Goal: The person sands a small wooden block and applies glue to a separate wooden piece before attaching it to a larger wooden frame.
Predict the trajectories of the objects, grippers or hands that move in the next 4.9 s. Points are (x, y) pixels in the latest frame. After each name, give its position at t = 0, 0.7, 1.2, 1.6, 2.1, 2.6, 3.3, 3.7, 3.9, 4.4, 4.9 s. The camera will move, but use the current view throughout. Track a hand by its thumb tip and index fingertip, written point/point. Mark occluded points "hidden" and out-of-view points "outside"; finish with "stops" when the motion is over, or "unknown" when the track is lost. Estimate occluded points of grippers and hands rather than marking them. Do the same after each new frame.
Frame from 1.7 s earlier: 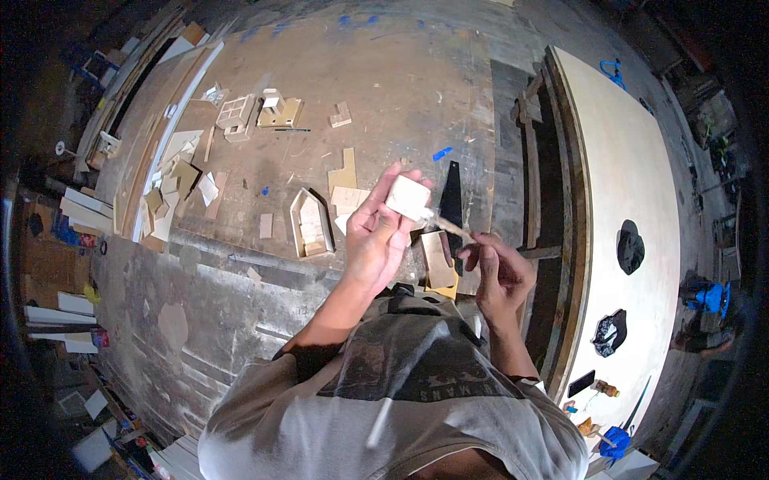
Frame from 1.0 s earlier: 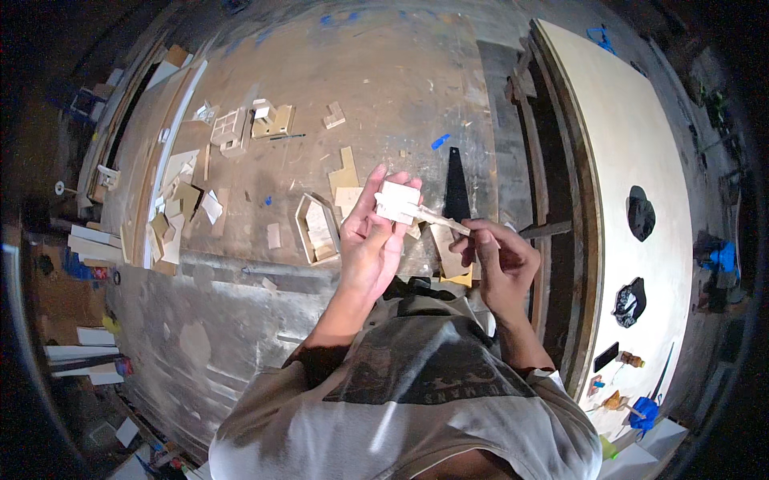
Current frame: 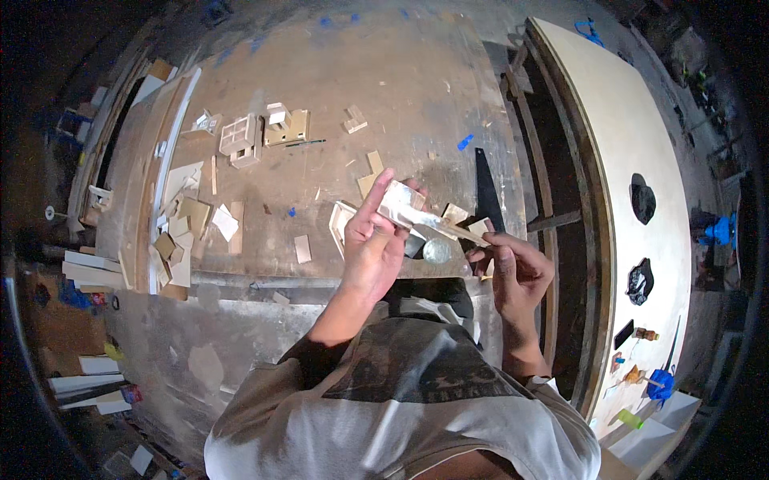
small square wooden block: (400, 203) (375, 209) (379, 205) (378, 206) (364, 209) (376, 213) (378, 211) (382, 211) (375, 203) stops
wooden-handled glue brush: (445, 227) (420, 237) (428, 231) (430, 234) (425, 227) (419, 235) (425, 222) (428, 211) (439, 223) (429, 222) (435, 200)
left hand: (388, 216)/(388, 172) (341, 214)/(381, 180) (350, 213)/(382, 174) (347, 212)/(378, 171) (344, 216)/(354, 172) (362, 226)/(361, 178) (357, 223)/(365, 177) (355, 218)/(371, 174) (347, 212)/(366, 171) (376, 220)/(362, 171) (369, 215)/(361, 172)
right hand: (494, 246)/(480, 233) (475, 246)/(461, 231) (474, 234)/(466, 222) (481, 235)/(468, 225) (470, 243)/(463, 232) (464, 246)/(449, 233) (480, 245)/(462, 229) (480, 235)/(468, 221) (493, 244)/(480, 222) (481, 236)/(470, 227) (480, 231)/(470, 218)

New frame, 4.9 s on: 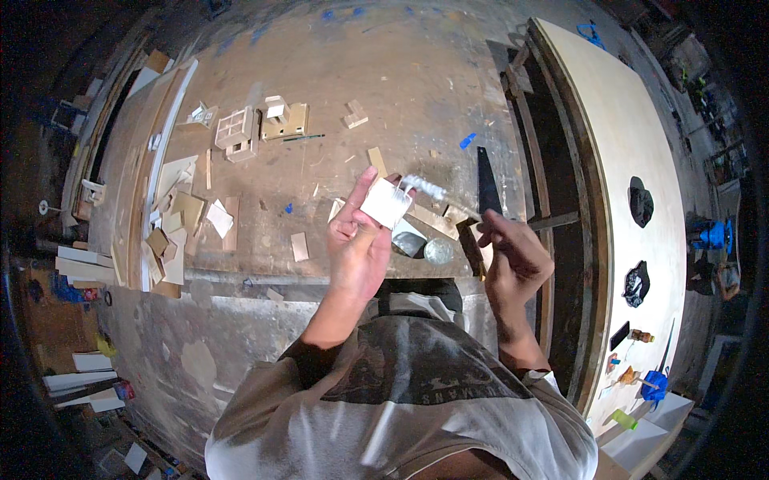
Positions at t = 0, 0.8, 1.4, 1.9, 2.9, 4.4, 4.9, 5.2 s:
small square wooden block: (386, 203) (392, 210) (391, 217) (399, 218) (425, 227) (407, 224) (411, 222) (410, 218)
wooden-handled glue brush: (447, 200) (443, 225) (439, 210) (451, 235) (463, 219) (467, 242) (457, 210) (452, 205)
left hand: (378, 216)/(369, 169) (382, 221)/(372, 176) (379, 226)/(375, 180) (378, 224)/(385, 180) (390, 214)/(424, 204) (377, 212)/(409, 203) (379, 207)/(409, 199) (382, 204)/(409, 192)
right hand: (493, 233)/(483, 220) (488, 251)/(478, 229) (485, 243)/(481, 224) (491, 245)/(485, 233) (515, 222)/(509, 218) (515, 232)/(509, 223) (506, 217)/(501, 211) (501, 211)/(493, 207)

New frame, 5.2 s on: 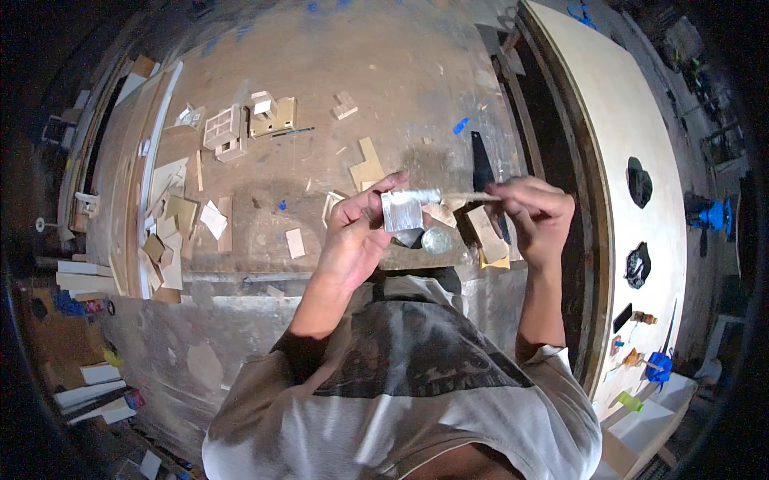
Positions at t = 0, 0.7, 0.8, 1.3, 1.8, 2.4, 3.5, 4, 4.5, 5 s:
small square wooden block: (402, 211) (400, 203) (399, 202) (409, 209) (422, 221) (422, 218) (356, 237) (357, 246) (345, 253) (361, 216)
wooden-handled glue brush: (446, 196) (443, 195) (452, 213) (458, 208) (456, 208) (481, 209) (445, 236) (449, 233) stops
left hand: (372, 199)/(401, 185) (370, 194)/(396, 180) (371, 192)/(397, 180) (373, 195)/(408, 186) (387, 208)/(417, 195) (393, 208)/(424, 195) (342, 237)/(339, 230) (364, 260)/(330, 210) (352, 272)/(330, 221) (126, 423)/(111, 420)
right hand: (498, 200)/(489, 196) (492, 196)/(484, 189) (497, 201)/(489, 195) (509, 217)/(500, 204) (514, 224)/(501, 210) (520, 217)/(515, 207) (450, 254)/(443, 243) (388, 252)/(369, 228) (360, 268)/(352, 246) (367, 228)/(366, 212)

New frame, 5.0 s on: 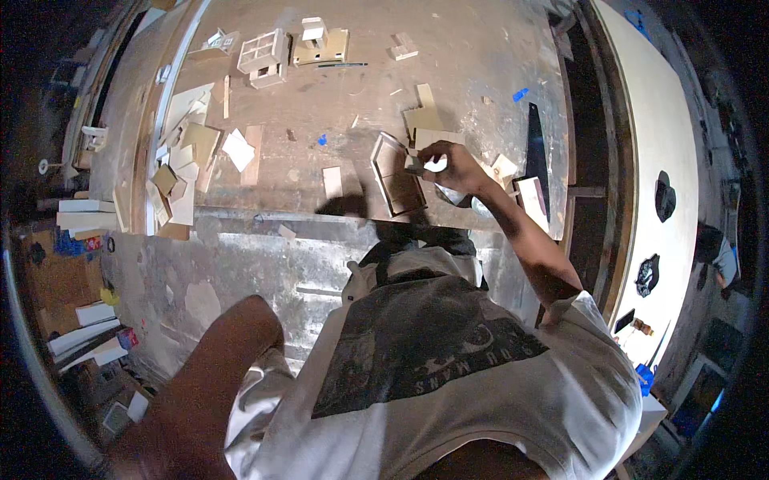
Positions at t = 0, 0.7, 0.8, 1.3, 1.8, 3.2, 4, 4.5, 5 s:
small square wooden block: (416, 164) (400, 141) (397, 140) (388, 136) stops
right hand: (420, 178)/(421, 161) (402, 176)/(394, 155) (400, 173)/(392, 154) stops

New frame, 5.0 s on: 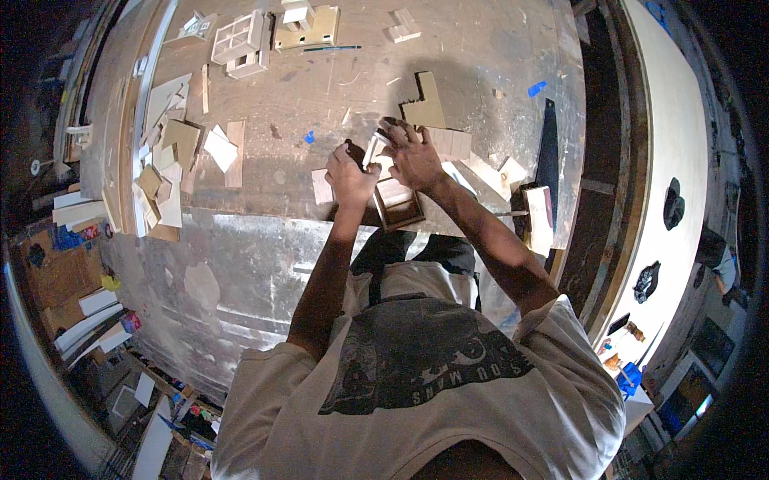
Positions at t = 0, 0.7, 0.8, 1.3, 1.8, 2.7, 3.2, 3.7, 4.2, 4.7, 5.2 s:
thin rectangular wooden panel: (322, 186) (322, 186) (322, 186) (322, 186) (322, 186) (322, 186) (322, 186) (321, 184) (320, 182) (376, 193) (390, 181)
left hand: (372, 167)/(343, 146) (372, 167)/(344, 147) (374, 166)/(344, 146) (375, 167)/(345, 146) (370, 163)/(345, 144) (346, 151)/(351, 144) (357, 165)/(350, 144) (345, 163)/(340, 147) (335, 190)/(313, 181) (374, 200)/(366, 175) (379, 197)/(367, 170)
right hand: (395, 170)/(388, 153) (395, 170)/(389, 153) (395, 169)/(389, 154) (394, 164)/(391, 155) (402, 163)/(389, 150) (394, 171)/(386, 153) (393, 169)/(386, 154) (392, 171)/(386, 153) (424, 190)/(420, 174) (404, 188)/(402, 177) (407, 171)/(410, 164)

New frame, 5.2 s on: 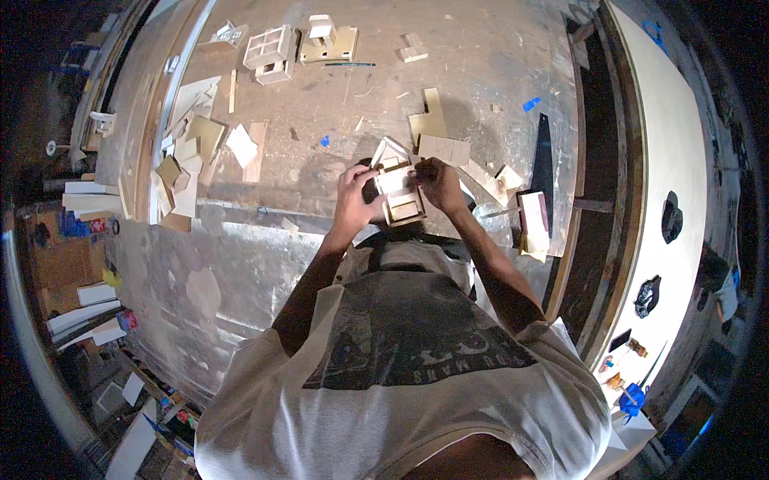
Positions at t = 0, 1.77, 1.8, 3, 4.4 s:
thin rectangular wooden panel: (395, 180) (388, 155) stops
left hand: (384, 197)/(375, 170) (387, 178)/(371, 161) (387, 178)/(370, 162) (377, 170)/(370, 149) (371, 161)/(367, 152)
right hand: (411, 175)/(414, 170) (405, 153)/(402, 140) (404, 153)/(400, 141) (414, 155)/(409, 147) (412, 154)/(407, 151)

